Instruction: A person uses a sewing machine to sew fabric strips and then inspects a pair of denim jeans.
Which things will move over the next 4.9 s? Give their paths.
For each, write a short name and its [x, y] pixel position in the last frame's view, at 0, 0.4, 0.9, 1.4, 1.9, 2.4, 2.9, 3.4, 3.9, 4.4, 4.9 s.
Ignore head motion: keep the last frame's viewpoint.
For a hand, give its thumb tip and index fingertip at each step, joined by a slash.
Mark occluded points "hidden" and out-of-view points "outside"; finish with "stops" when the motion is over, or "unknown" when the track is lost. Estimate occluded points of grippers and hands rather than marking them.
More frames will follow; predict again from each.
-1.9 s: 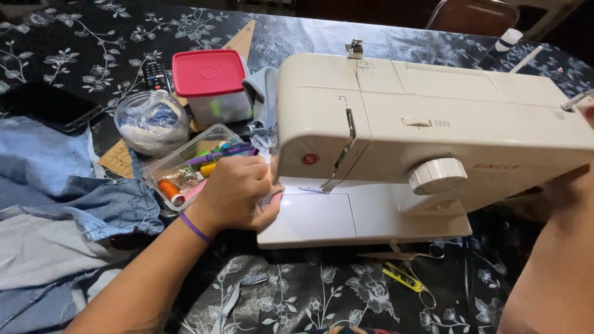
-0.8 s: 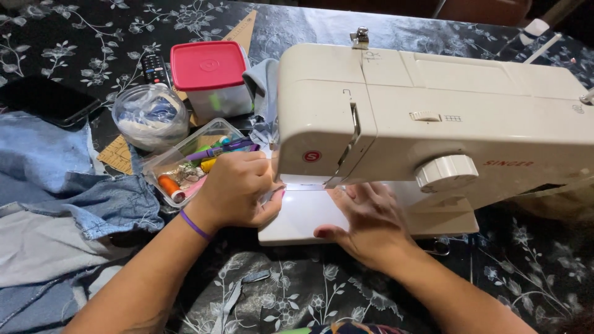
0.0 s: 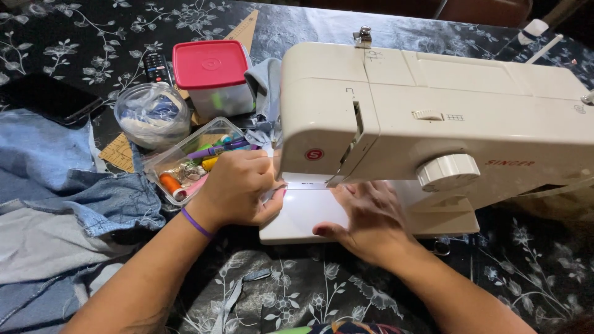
small pleated denim strip: [301, 179] [301, 177] [292, 183] [282, 189] [271, 197] [291, 217] [288, 205] [297, 215] [305, 216] [322, 204] [319, 206]
left hand: [280, 189]/[264, 186] [280, 186]/[265, 184] [250, 158]/[267, 134] [257, 135]/[261, 131] [256, 207]/[255, 210] [285, 245]/[284, 227] [277, 208]/[272, 186] [299, 228]/[273, 204] [301, 236]/[291, 192] [303, 247]/[300, 197] [299, 253]/[291, 187]
right hand: [316, 230]/[335, 196] [315, 226]/[335, 195] [342, 182]/[352, 199] [347, 174]/[352, 189] [349, 180]/[345, 174] [357, 171]/[352, 174] [362, 176]/[362, 178] [346, 186]/[355, 206] [352, 185]/[352, 189] [347, 188]/[349, 188] [341, 201]/[347, 195]

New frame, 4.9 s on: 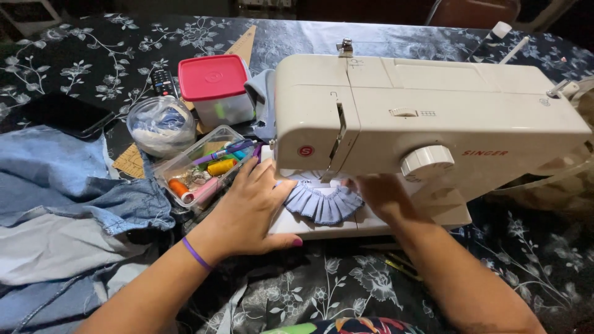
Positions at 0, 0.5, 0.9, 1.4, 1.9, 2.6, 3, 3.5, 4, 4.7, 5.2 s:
left hand: [301, 245]/[292, 184] [312, 258]/[299, 192] [330, 266]/[305, 188] [327, 270]/[302, 189] [326, 271]/[298, 188] [326, 268]/[297, 188] [330, 277]/[306, 199] [326, 276]/[306, 195] [324, 273]/[304, 190] [326, 274]/[303, 187] [330, 272]/[304, 185]
right hand: [339, 196]/[346, 192] [396, 205]/[394, 199] [351, 183]/[345, 182] [345, 186]/[342, 182] [325, 249]/[320, 213] [324, 251]/[319, 212] [321, 252]/[318, 211] [318, 252]/[316, 208] [315, 254]/[314, 208] [313, 251]/[313, 203] [310, 247]/[312, 201]

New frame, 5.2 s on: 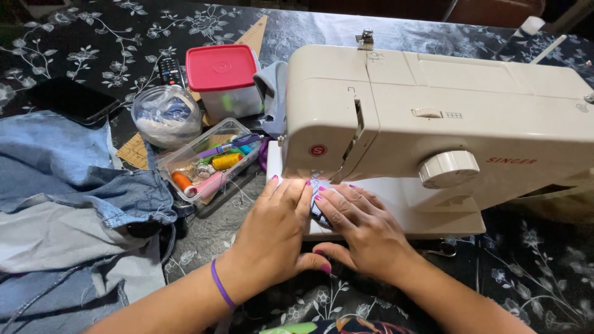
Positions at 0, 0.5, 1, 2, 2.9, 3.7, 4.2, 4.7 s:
left hand: [332, 275]/[310, 184] [321, 281]/[313, 192] [319, 274]/[306, 186] [304, 269]/[309, 188] [307, 265]/[303, 183] [302, 256]/[293, 180] [305, 257]/[300, 185] [303, 261]/[301, 185]
right hand: [313, 249]/[318, 201] [308, 249]/[316, 199] [313, 243]/[321, 209] [307, 252]/[311, 205] [309, 246]/[315, 207] [308, 250]/[316, 216] [306, 255]/[310, 211] [310, 247]/[317, 213]

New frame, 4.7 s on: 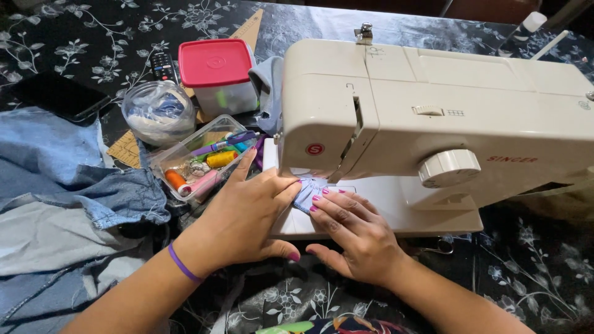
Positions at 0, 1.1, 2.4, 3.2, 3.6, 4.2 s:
small pleated denim strip: [308, 193] [305, 190] [304, 184] [296, 185] [300, 182] [298, 178]
left hand: [300, 262]/[297, 184] [305, 263]/[290, 190] [295, 251]/[294, 187] [292, 235]/[284, 171] [292, 230]/[278, 188] [290, 234]/[289, 181]
right hand: [307, 247]/[314, 213] [304, 247]/[311, 206] [284, 258]/[295, 199] [287, 253]/[296, 202] [284, 257]/[293, 199] [284, 252]/[295, 206]

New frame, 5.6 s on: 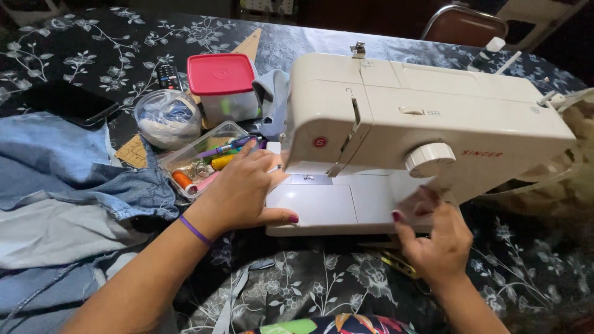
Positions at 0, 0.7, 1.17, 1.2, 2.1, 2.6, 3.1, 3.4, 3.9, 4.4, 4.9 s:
small pleated denim strip: [288, 168] hidden hidden hidden hidden [271, 147] [204, 138] [249, 195] [239, 164] [252, 140] [265, 116]
left hand: [297, 223]/[281, 180] [296, 221]/[285, 176] [295, 220]/[289, 175] [295, 220]/[289, 176] [288, 158]/[278, 144] [268, 144]/[260, 139] [201, 132]/[185, 121] [231, 200]/[251, 166] [251, 162]/[237, 170] [264, 156]/[258, 142] [286, 122]/[279, 109]
right hand: [399, 217]/[418, 194] [411, 211]/[421, 199] [412, 212]/[429, 197] [409, 214]/[428, 200] [355, 157]/[360, 167] [583, 158]/outside [580, 173]/[584, 163] [299, 222]/[294, 182] [287, 188]/[282, 188] [294, 186]/[291, 183] [293, 183]/[293, 181]

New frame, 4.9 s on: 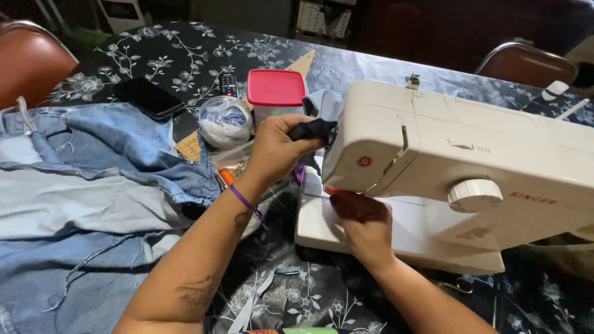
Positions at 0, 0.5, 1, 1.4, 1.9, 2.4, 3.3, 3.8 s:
small pleated denim strip: [312, 132] [298, 126] [296, 261] [301, 250] [296, 249] [234, 221] [273, 208] [302, 192]
cut-up blue denim jeans: [88, 204] [88, 204] [88, 204] [88, 204] [75, 248] [62, 255] outside [15, 281]
left hand: [330, 140]/[326, 127] [305, 136]/[298, 135] [304, 278]/[299, 238] [218, 263]/[214, 239] [183, 246]/[194, 239] [186, 288]/[199, 278] outside/[62, 229] [227, 220]/[239, 233]
right hand: [328, 199]/[328, 196] [323, 207]/[324, 196] [302, 269]/[305, 224] [306, 252]/[314, 245] [306, 260]/[305, 226] [241, 302]/[242, 225] [267, 218]/[300, 223] [293, 214]/[325, 225]

